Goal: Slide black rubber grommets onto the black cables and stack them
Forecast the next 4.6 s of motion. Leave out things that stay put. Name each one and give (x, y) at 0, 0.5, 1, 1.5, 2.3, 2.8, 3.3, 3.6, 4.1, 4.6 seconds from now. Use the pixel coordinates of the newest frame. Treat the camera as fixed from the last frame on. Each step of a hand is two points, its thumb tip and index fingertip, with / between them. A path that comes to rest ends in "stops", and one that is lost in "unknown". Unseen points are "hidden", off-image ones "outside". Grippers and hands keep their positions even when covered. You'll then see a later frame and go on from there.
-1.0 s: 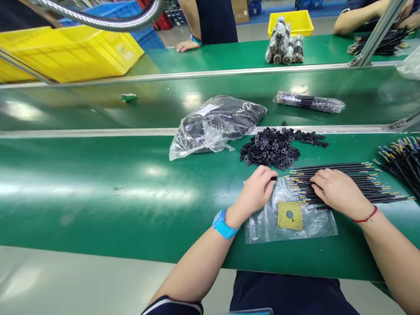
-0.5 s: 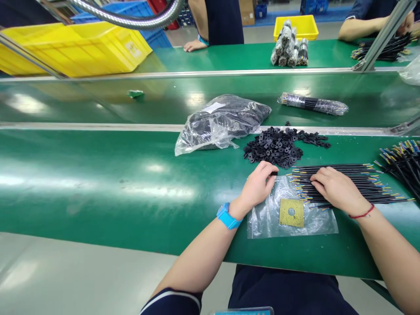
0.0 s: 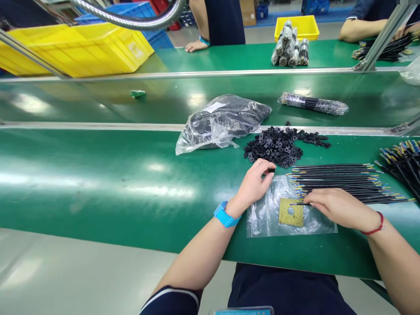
black rubber grommet: (271, 171) (287, 181) (291, 189) (298, 199) (297, 195) (385, 148) (403, 155) hidden hidden hidden
black cable with coloured tips: (338, 206) (346, 195) (341, 199) (328, 203) (327, 200) (407, 158) (412, 162) hidden hidden hidden
black rubber grommet: hidden hidden hidden hidden hidden hidden (248, 160) (248, 160) (262, 165) (280, 176)
left hand: (271, 173)/(277, 170) (287, 185)/(286, 180) (291, 194)/(289, 187) (298, 203)/(299, 203) (297, 199)/(296, 197) (262, 164)/(262, 159) (251, 162)/(251, 156) (250, 162)/(249, 159) (264, 168)/(266, 166) (284, 178)/(283, 173)
right hand: (313, 202)/(303, 204) (313, 194)/(305, 192) (306, 194)/(299, 192) (303, 200)/(302, 211) (304, 197)/(300, 200) (386, 157)/(384, 149) (390, 158)/(371, 152) (315, 187)/(312, 187) (306, 203)/(304, 207) (312, 194)/(302, 191)

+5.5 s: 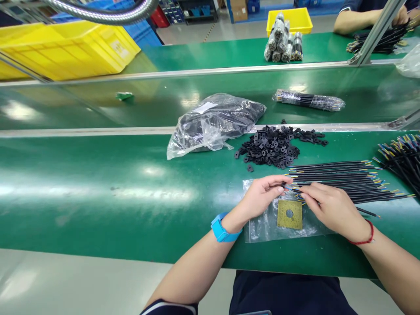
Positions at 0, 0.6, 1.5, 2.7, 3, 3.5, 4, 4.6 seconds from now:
black rubber grommet: (283, 185) (289, 188) (294, 196) (407, 153) hidden hidden hidden hidden
black cable with coloured tips: (333, 201) (328, 200) (325, 203) (417, 160) hidden hidden hidden hidden
black rubber grommet: (250, 169) (250, 169) (250, 169) (248, 168) (250, 168) (255, 168) (268, 172) (285, 186)
black cable with coloured tips: hidden hidden hidden hidden hidden (356, 203) (336, 204) (339, 199)
left hand: (284, 189)/(292, 181) (291, 193)/(286, 189) (291, 200)/(294, 194) (251, 170)/(249, 167) (250, 172)/(254, 168) (255, 171)/(260, 167) (269, 176)/(270, 171) (286, 190)/(285, 183)
right hand: (306, 194)/(298, 191) (305, 195)/(297, 192) (299, 199)/(300, 208) (411, 151)/(416, 143) (336, 184)/(332, 183) (317, 194)/(313, 195) (308, 200)/(305, 203) (308, 191)/(301, 192)

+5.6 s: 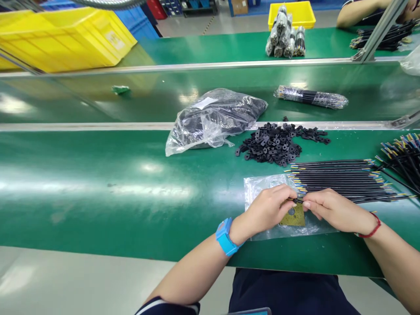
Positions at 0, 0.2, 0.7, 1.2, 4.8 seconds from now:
black rubber grommet: (297, 200) (298, 204) (298, 191) (299, 202) hidden
black cable with coloured tips: (335, 207) (333, 210) (328, 201) (325, 219) hidden
left hand: (292, 202)/(296, 203) (295, 205)/(298, 207) (300, 199)/(295, 191) (298, 206)/(301, 200) unknown
right hand: (303, 202)/(316, 215) (300, 204)/(313, 218) (305, 196)/(302, 196) (302, 205)/(309, 223) unknown

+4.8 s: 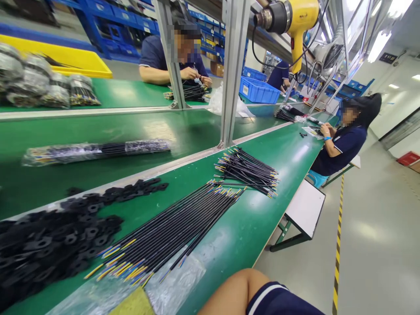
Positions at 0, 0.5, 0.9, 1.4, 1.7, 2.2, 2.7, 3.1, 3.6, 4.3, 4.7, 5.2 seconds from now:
black cable with coloured tips: hidden hidden hidden hidden hidden hidden hidden (209, 230) (213, 225) (211, 236) (191, 252) (175, 251)

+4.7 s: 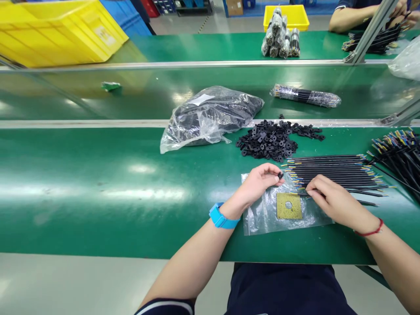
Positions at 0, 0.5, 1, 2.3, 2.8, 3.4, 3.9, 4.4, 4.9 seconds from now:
black rubber grommet: (280, 175) (280, 174) (283, 178) (294, 184) hidden hidden hidden hidden hidden
black cable with coloured tips: (338, 198) (335, 190) (333, 187) (320, 191) hidden hidden hidden hidden hidden
black rubber grommet: hidden hidden hidden hidden hidden hidden (260, 161) (267, 164) (279, 171)
black cable with coloured tips: hidden hidden hidden (350, 191) (350, 191) (350, 191) (344, 206) (349, 205) (333, 189)
left hand: (281, 178)/(279, 174) (283, 177)/(280, 173) (286, 183)/(281, 177) (293, 189)/(290, 187) (247, 156)/(248, 150) (249, 155)/(250, 152) (259, 168)/(263, 163) (270, 167)/(267, 166) (279, 173)/(279, 169)
right hand: (310, 191)/(309, 195) (302, 183)/(297, 185) (306, 178)/(302, 182) (300, 189)/(297, 192) unknown

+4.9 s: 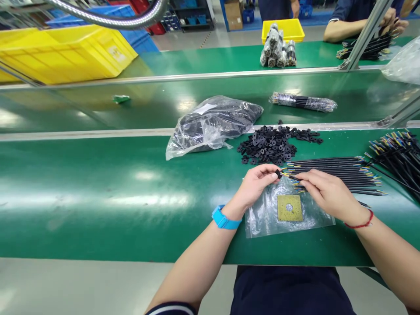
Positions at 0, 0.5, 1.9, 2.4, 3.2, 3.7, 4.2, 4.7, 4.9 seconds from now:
black rubber grommet: (278, 174) (282, 179) (295, 185) (348, 150) hidden hidden hidden hidden hidden
black cable with coloured tips: (329, 189) (329, 189) (323, 190) (381, 165) hidden hidden hidden hidden hidden
black rubber grommet: hidden hidden hidden hidden (260, 168) (264, 175) (276, 175) (280, 176) (280, 176)
black cable with coloured tips: hidden hidden hidden hidden (342, 191) (340, 192) (343, 200) (326, 186) (328, 187)
left hand: (279, 175)/(279, 172) (282, 182)/(282, 178) (293, 190)/(289, 189) (266, 170)/(267, 167) (258, 169)/(262, 170) (264, 178)/(267, 177) (277, 180)/(278, 174) (280, 179)/(279, 176) (281, 178)/(278, 176)
right hand: (304, 183)/(294, 178) (306, 182)/(297, 179) (302, 190)/(296, 189) (356, 160)/(355, 154) (320, 190)/(319, 192) (318, 195)/(314, 193) (313, 199)/(305, 198) (306, 184)/(298, 179) (308, 187)/(299, 183)

